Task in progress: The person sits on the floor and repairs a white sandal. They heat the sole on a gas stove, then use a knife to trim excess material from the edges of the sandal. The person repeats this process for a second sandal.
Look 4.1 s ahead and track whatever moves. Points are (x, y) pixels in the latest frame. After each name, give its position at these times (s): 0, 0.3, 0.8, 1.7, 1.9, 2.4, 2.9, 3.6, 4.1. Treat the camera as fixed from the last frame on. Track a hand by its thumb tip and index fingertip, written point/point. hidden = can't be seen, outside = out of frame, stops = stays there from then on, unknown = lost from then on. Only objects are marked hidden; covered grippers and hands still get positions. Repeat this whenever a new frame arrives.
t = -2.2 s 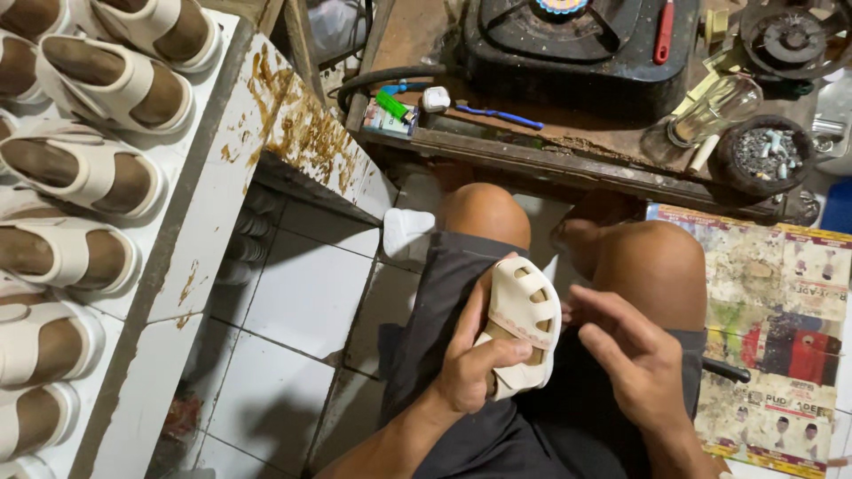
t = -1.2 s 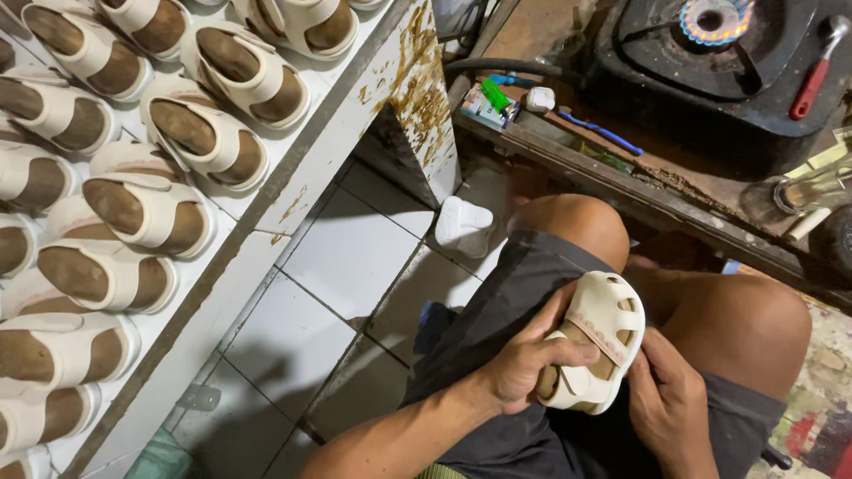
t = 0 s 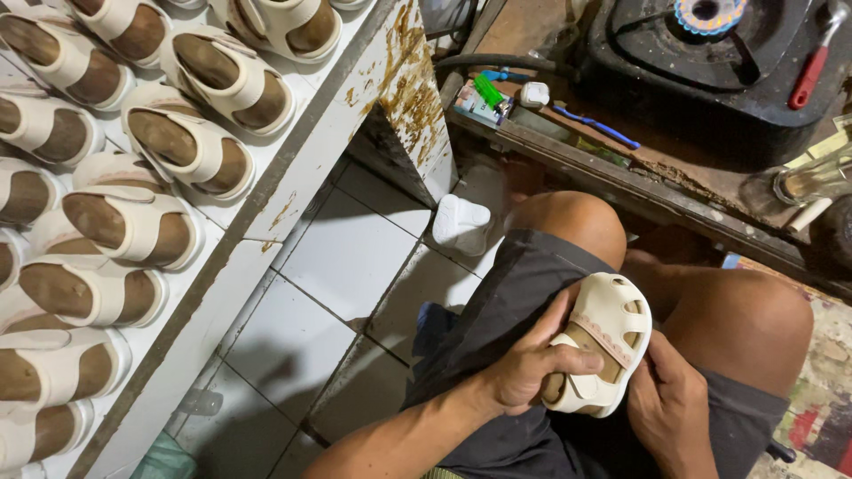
cream sandal with white sole: (599, 343) (607, 366) (541, 350) (556, 335) (558, 334) (559, 338) (572, 354) (762, 373) (778, 378)
left hand: (590, 356)/(598, 281) (592, 394)/(607, 308) (533, 395)/(532, 282) (539, 369)/(544, 268) (545, 356)/(555, 269) (570, 360)/(529, 295) (581, 366)/(563, 295) (614, 318)/(629, 306) (638, 323)/(654, 314)
right hand: (633, 345)/(628, 328) (629, 372)/(627, 353) (615, 383)/(616, 362) (598, 362)/(597, 313) (602, 366)/(589, 320) (548, 443)/(589, 328) (558, 434)/(599, 333) (788, 399)/(774, 394) (764, 389)/(760, 403)

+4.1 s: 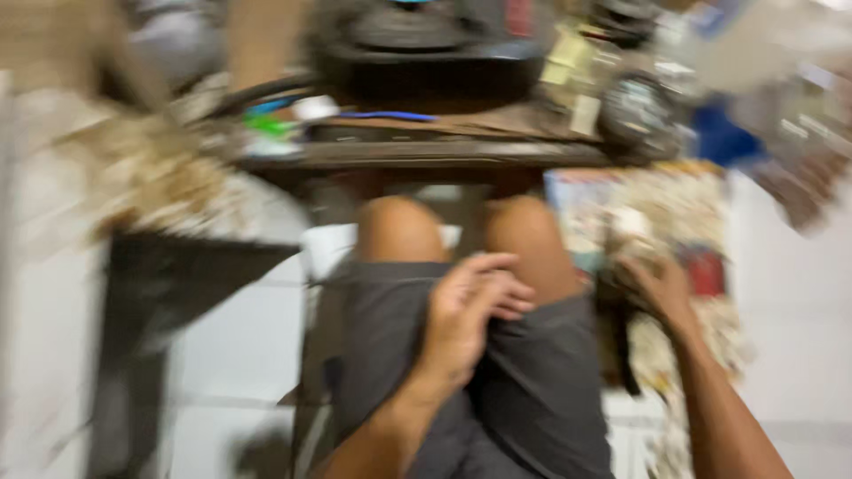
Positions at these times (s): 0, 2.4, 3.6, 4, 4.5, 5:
cream sandal upper on brown last: hidden hidden (606, 179) (594, 161) (617, 170) (615, 177)
white rubber sole: (330, 241) (330, 241) (330, 241) (329, 242) (285, 237) outside
left hand: (498, 277)/(510, 259) outside (324, 246)/(300, 257) (330, 247)/(320, 254) (276, 233)/(285, 212) outside
right hand: (626, 260)/(629, 271) outside (661, 130)/(587, 123) (651, 122)/(578, 104) (677, 134)/(613, 116) (683, 138)/(610, 118)

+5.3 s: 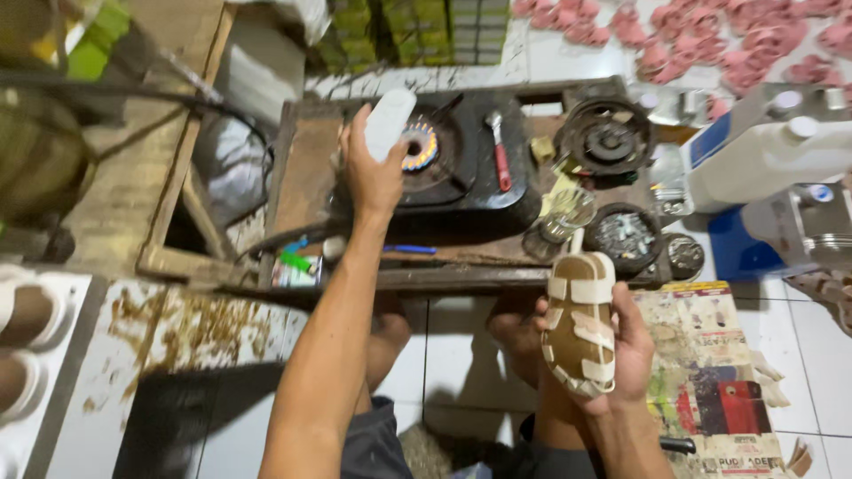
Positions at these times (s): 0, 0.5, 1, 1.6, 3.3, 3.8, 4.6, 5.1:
cream sandal upper on brown last: (580, 322) (566, 322) (566, 326) (515, 219) (418, 130) (515, 284) outside outside
white rubber sole: (387, 124) (390, 130) (373, 113) (391, 139) (311, 166) (340, 237) (407, 452) (417, 452)
left hand: (401, 143)/(365, 106) (400, 145)/(347, 99) (386, 151)/(360, 117) (401, 164)/(347, 110) (238, 160)/(295, 128) (274, 227)/(321, 191) (372, 459)/(408, 397) (387, 460)/(418, 402)
right hand: (626, 286)/(565, 276) (607, 282)/(553, 272) (611, 286)/(554, 275) (530, 185)/(515, 183) (385, 117)/(396, 94) (554, 240)/(493, 235) outside/(483, 435) outside/(483, 433)

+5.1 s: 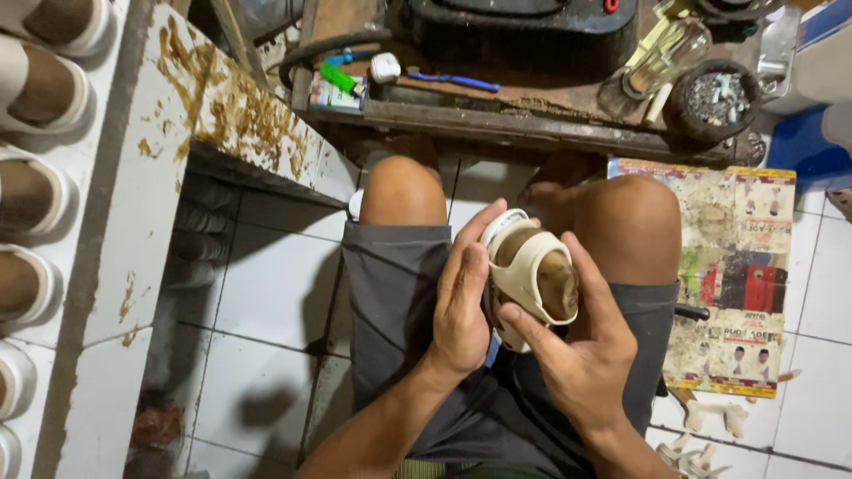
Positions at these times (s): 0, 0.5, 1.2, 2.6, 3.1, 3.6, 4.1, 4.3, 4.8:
cream sandal upper on brown last: (532, 279) (527, 287) (525, 338) (516, 353) (511, 365) (525, 368) (529, 371) (541, 363) (571, 420)
white rubber sole: (493, 253) (491, 256) (497, 290) (488, 307) (485, 321) (494, 327) (498, 337) (510, 336) (559, 364)
left hand: (471, 248)/(500, 206) (467, 261)/(497, 219) (464, 310)/(505, 269) (453, 333)/(492, 286) (450, 346)/(485, 300) (461, 347)/(499, 311) (470, 358)/(505, 313) (470, 356)/(499, 307) (504, 435)/(542, 352)
right hand: (508, 313)/(568, 240) (502, 325)/(565, 257) (488, 371)/(563, 309) (476, 390)/(549, 322) (491, 400)/(551, 317) (489, 409)/(557, 336) (495, 412)/(552, 331) (511, 412)/(571, 337) (589, 470)/(599, 416)

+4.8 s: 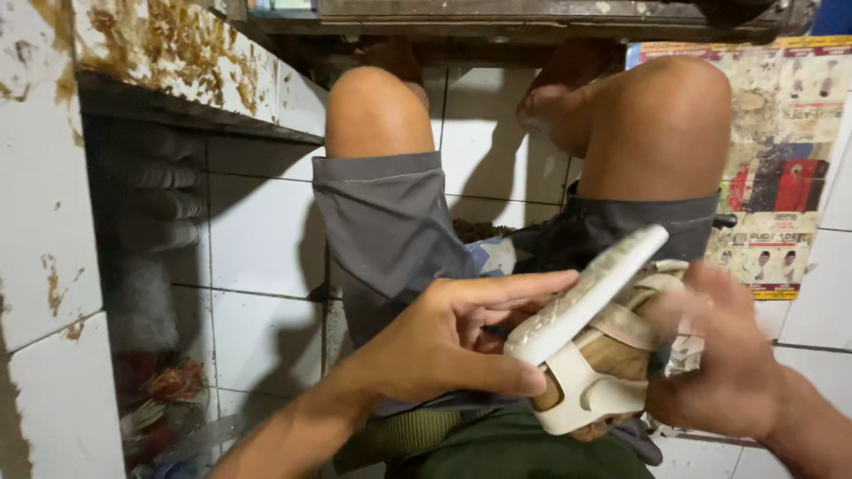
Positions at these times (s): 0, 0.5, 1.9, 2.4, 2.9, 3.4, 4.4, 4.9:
cream sandal upper on brown last: (606, 359) (557, 389) (514, 335) (605, 107) (589, 106) (549, 216) (545, 327) (535, 327)
white rubber sole: (588, 295) (538, 332) (548, 317) (606, 145) (587, 133) (581, 259) (588, 319) (577, 319)
left hand: (528, 384)/(565, 282) (503, 331)/(547, 309) (513, 321)/(520, 236) (604, 175)/(615, 54) (627, 141)/(619, 60) (584, 324)/(602, 268) (566, 355)/(562, 276) (554, 336)/(548, 270)
right hand: (629, 411)/(643, 354) (584, 390)/(590, 338) (564, 414)/(515, 318) (618, 186)/(706, 105) (634, 164)/(681, 106) (600, 261)/(541, 250) (607, 321)/(591, 272) (600, 317)/(584, 274)

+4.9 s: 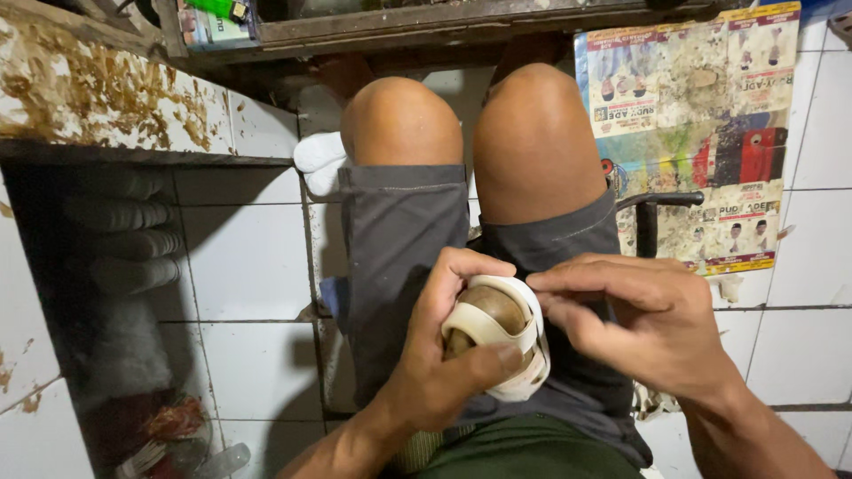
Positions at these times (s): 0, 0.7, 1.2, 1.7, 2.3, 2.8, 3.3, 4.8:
cream sandal upper on brown last: (493, 338) (578, 304) (603, 310) (491, 283) (504, 273) (497, 260) (498, 265) (518, 326)
white rubber sole: (532, 326) (548, 266) (551, 295) (534, 272) (546, 267) (535, 254) (542, 260) (555, 316)
dark metal cobbler's hammer: (647, 213) (647, 213) (647, 213) (651, 215) (683, 230) (678, 280) (682, 300) (678, 274)
left hand: (507, 347)/(501, 279) (649, 385)/(560, 218) (567, 351)/(552, 245) (480, 268)/(494, 199) (497, 267)/(515, 207) (491, 247)/(518, 205) (477, 232)/(505, 194) (534, 378)/(520, 301)
right hand: (557, 320)/(535, 279) (654, 321)/(608, 220) (709, 317)/(609, 233) (640, 224)/(665, 179) (632, 232)/(587, 223) (596, 295)/(564, 270) (608, 318)/(571, 296) (656, 296)/(591, 291)

